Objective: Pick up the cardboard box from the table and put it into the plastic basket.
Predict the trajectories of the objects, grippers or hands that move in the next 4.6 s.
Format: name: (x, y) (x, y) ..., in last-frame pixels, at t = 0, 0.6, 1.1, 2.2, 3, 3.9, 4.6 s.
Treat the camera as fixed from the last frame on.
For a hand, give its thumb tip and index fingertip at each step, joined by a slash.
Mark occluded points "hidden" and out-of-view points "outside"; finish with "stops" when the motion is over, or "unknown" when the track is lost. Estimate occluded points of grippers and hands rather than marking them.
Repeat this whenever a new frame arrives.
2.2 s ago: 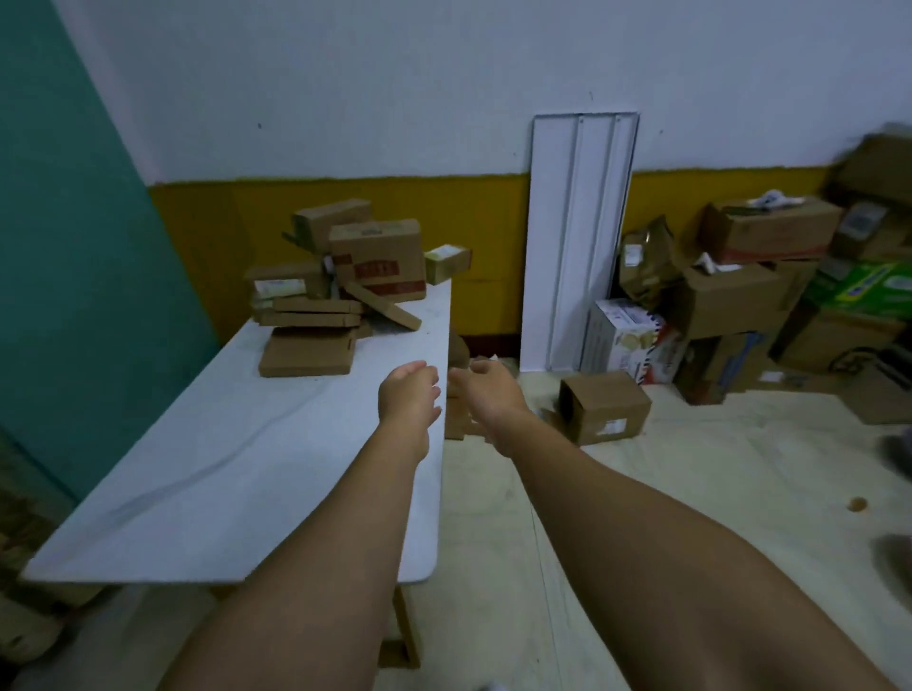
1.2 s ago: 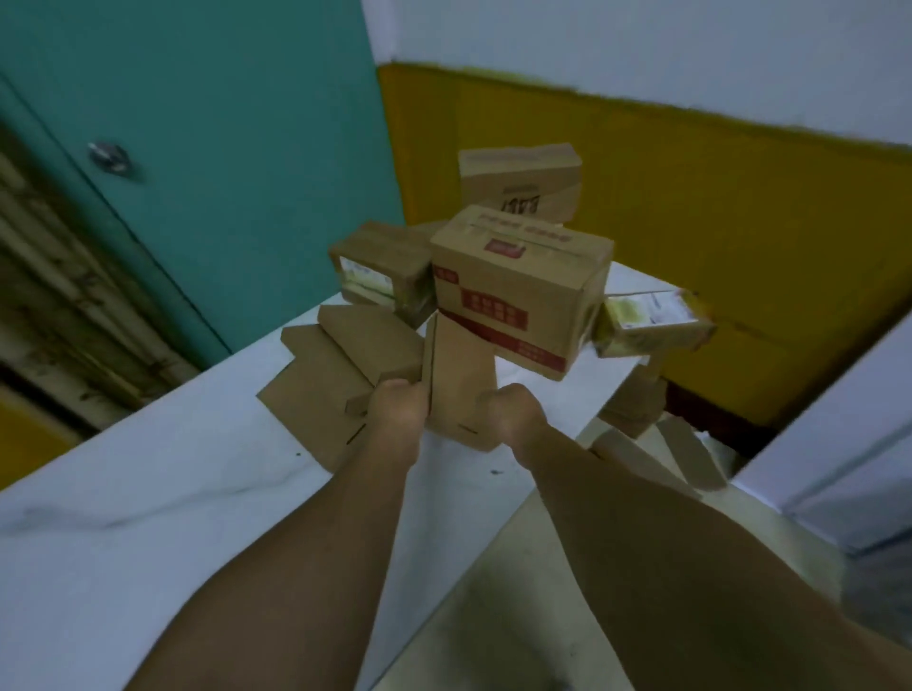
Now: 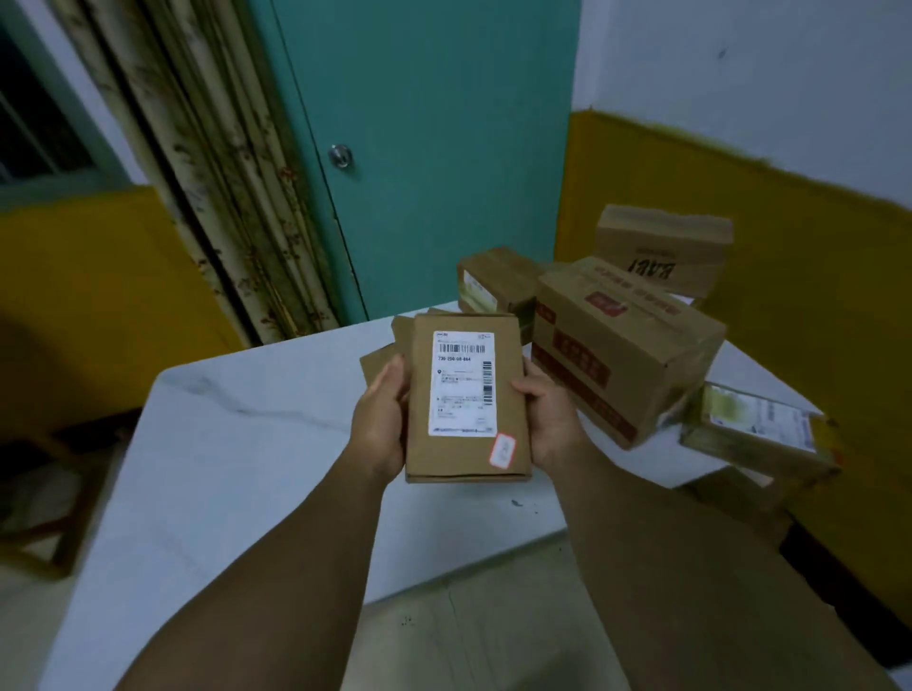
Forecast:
flat cardboard box with tilted red corner sticker: (467, 396) (407, 395) (363, 403) (219, 476) outside outside outside
left hand: (410, 360)/(422, 355) (336, 371)/(338, 352) (293, 385)/(291, 363) (143, 497)/(159, 484) outside outside outside
right hand: (507, 385)/(496, 358) (438, 365)/(445, 341) (398, 362)/(405, 341) (257, 426)/(257, 402) outside outside outside

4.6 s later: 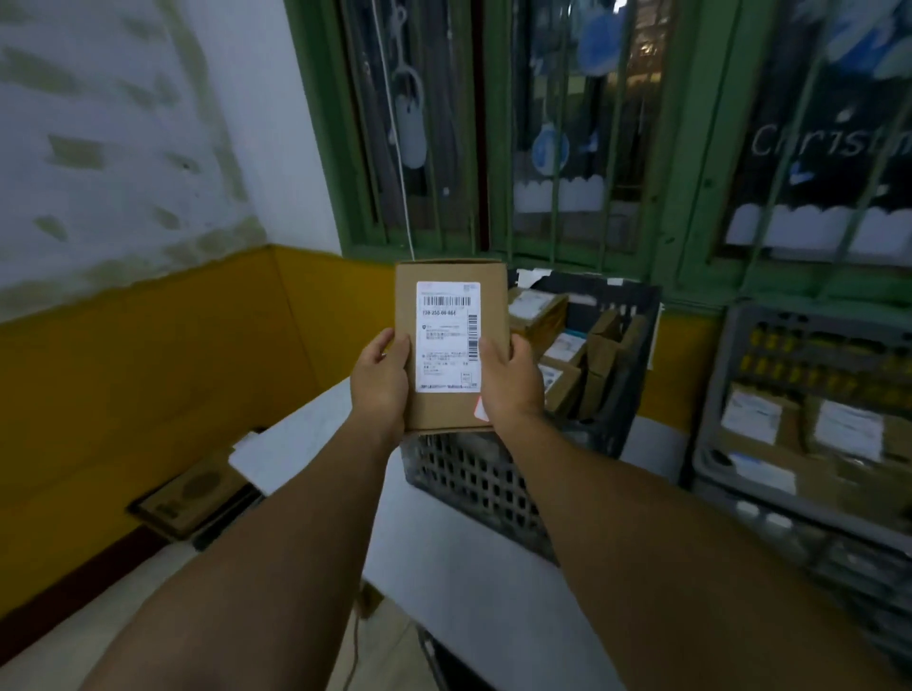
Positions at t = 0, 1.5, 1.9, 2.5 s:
flat cardboard box with tilted red corner sticker: (452, 346) (513, 378) (519, 386) (513, 375)
left hand: (401, 331)/(390, 325) (496, 383)/(500, 387) (499, 387)/(501, 387) (511, 320)/(513, 329)
right hand: (487, 334)/(492, 335) (529, 382)/(546, 390) (538, 378)/(553, 384) (548, 342)/(555, 353)

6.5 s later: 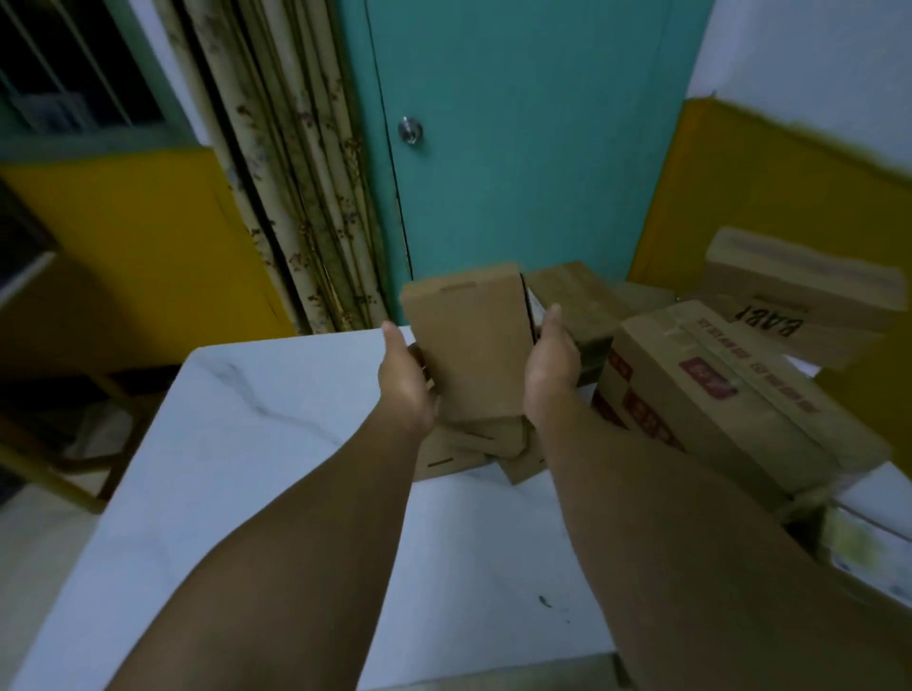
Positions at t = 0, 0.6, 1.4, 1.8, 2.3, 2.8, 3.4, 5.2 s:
flat cardboard box with white label: (472, 343) (353, 407) (338, 357) (202, 411) outside outside outside hidden
left hand: (391, 319)/(426, 343) (301, 396)/(302, 372) (284, 353)/(286, 347) (132, 416)/(142, 405) outside outside outside unknown
right hand: (549, 303)/(531, 321) (396, 370)/(409, 340) (384, 316)/(392, 288) (273, 335)/(282, 338) outside outside outside unknown

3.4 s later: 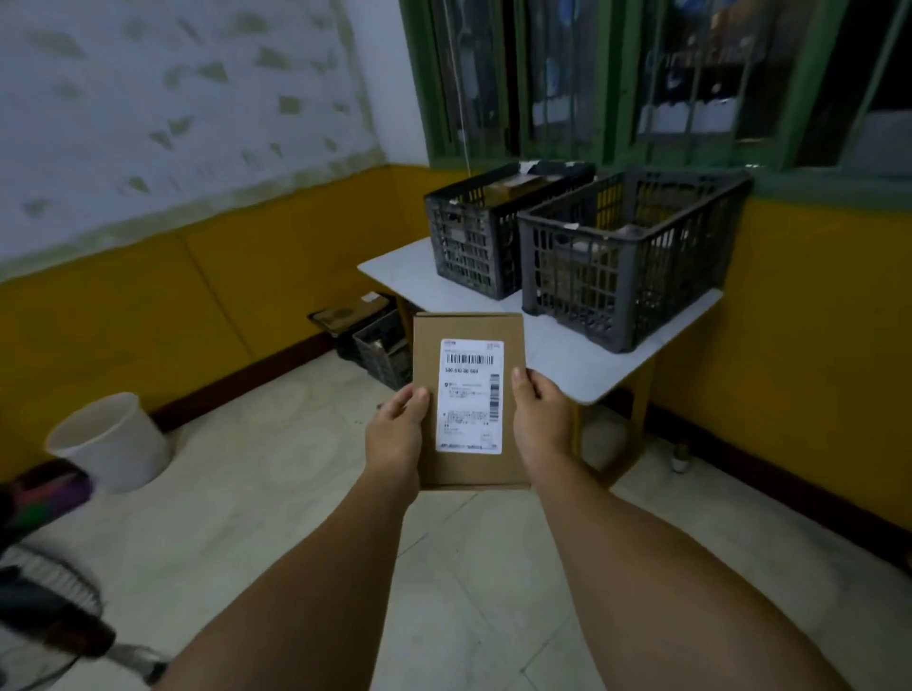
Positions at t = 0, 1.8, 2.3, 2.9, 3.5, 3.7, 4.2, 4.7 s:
flat cardboard box with white label: (470, 400) hidden (583, 232) (575, 222) (562, 214) (562, 214) hidden hidden

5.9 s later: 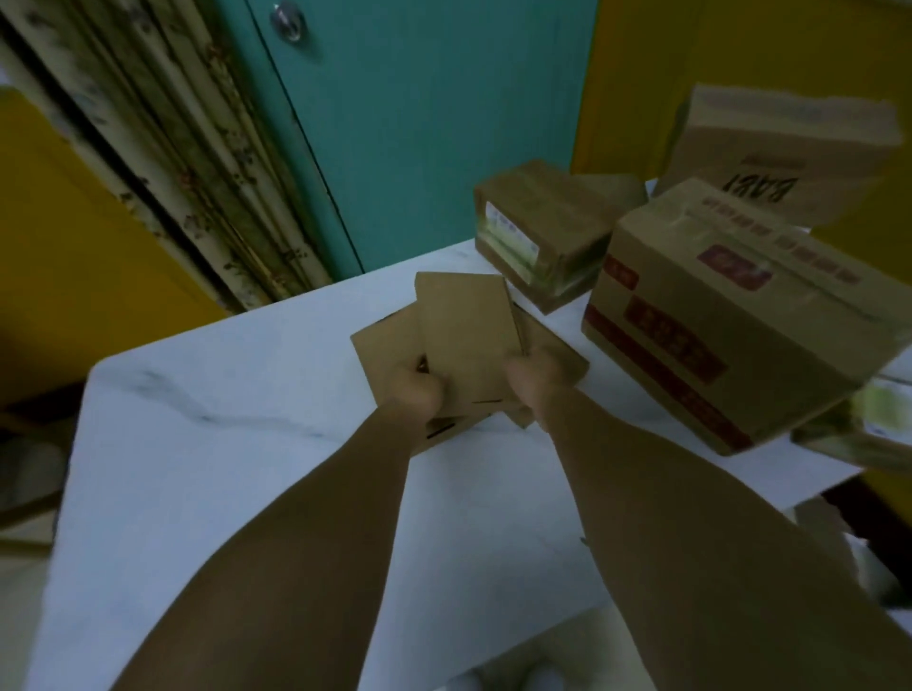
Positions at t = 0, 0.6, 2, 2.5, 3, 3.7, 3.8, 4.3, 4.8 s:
flat cardboard box with red sticker on label: (469, 342) (441, 336) (185, 459) outside outside outside outside outside outside
left hand: (437, 370)/(433, 362) (344, 323)/(347, 289) outside/(46, 510) outside outside outside outside outside outside
right hand: (504, 350)/(510, 369) (479, 314)/(500, 274) (199, 406)/(194, 400) outside outside outside outside outside outside

